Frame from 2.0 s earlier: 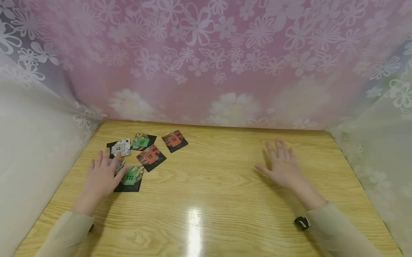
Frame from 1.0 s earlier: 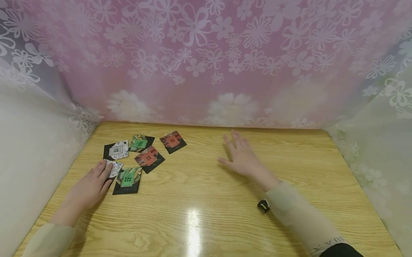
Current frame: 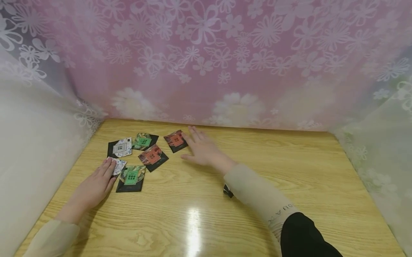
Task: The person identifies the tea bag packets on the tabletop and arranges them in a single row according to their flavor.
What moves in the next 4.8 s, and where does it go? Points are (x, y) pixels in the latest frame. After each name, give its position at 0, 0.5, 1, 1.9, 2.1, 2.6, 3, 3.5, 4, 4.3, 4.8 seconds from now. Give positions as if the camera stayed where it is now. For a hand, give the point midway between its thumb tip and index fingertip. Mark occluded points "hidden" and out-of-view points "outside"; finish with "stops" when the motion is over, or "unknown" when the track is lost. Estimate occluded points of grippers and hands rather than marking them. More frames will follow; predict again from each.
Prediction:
red tea bag packet: (176, 141) (176, 141) (174, 140) (187, 141) (191, 142) (205, 142) (218, 142) (235, 142) (255, 146) (267, 150) (288, 154)
right hand: (186, 144) (174, 141) (177, 141) unknown

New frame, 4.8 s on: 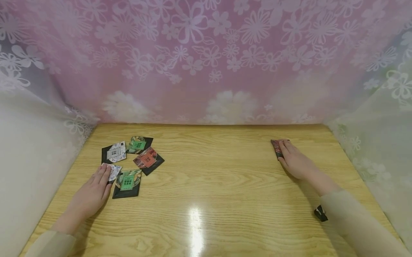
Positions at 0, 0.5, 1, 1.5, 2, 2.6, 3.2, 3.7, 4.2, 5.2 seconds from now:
red tea bag packet: (283, 149) (300, 152) (303, 153) stops
right hand: (282, 149) (300, 152) unknown

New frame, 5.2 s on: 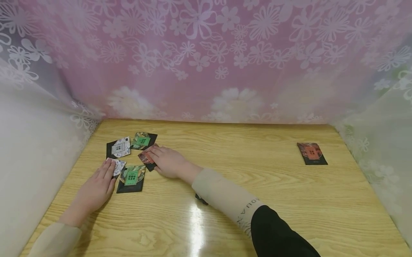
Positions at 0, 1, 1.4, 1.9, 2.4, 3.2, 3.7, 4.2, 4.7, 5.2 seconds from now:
red tea bag packet: (151, 157) (169, 153) (183, 150) (206, 147) (228, 147) (267, 151) (280, 153) (282, 152) stops
right hand: (156, 160) (173, 155) (187, 152) (210, 148) (232, 149) (269, 153) (280, 154) (283, 155) unknown

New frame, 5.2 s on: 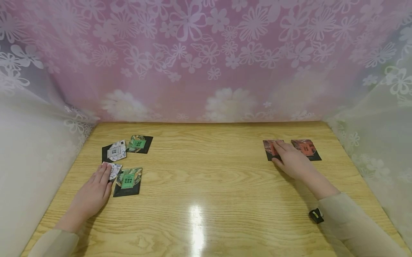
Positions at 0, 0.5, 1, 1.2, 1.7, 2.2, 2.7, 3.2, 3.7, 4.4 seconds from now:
right hand: (276, 151) (259, 149) (226, 151) (212, 152) (186, 156) unknown

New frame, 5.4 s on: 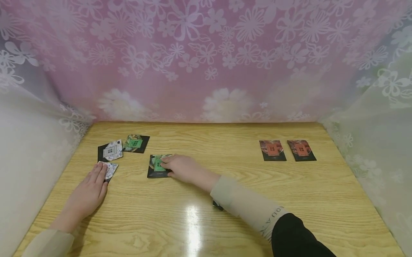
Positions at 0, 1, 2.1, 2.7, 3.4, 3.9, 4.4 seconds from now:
green tea bag packet: (160, 166) (206, 151) (234, 150) (240, 150) stops
right hand: (169, 170) (214, 155) (241, 154) (247, 156) (247, 154) (241, 150) (241, 150)

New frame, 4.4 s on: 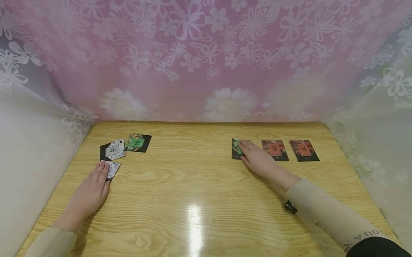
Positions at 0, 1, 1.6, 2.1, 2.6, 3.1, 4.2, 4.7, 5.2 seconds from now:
green tea bag packet: (138, 143) (138, 143) (138, 143) (138, 143) (142, 142) (156, 143) (198, 146) (210, 147) hidden
left hand: (114, 172) (115, 171) (138, 157) (146, 145) (150, 141) (166, 143) (206, 149) (219, 151) unknown

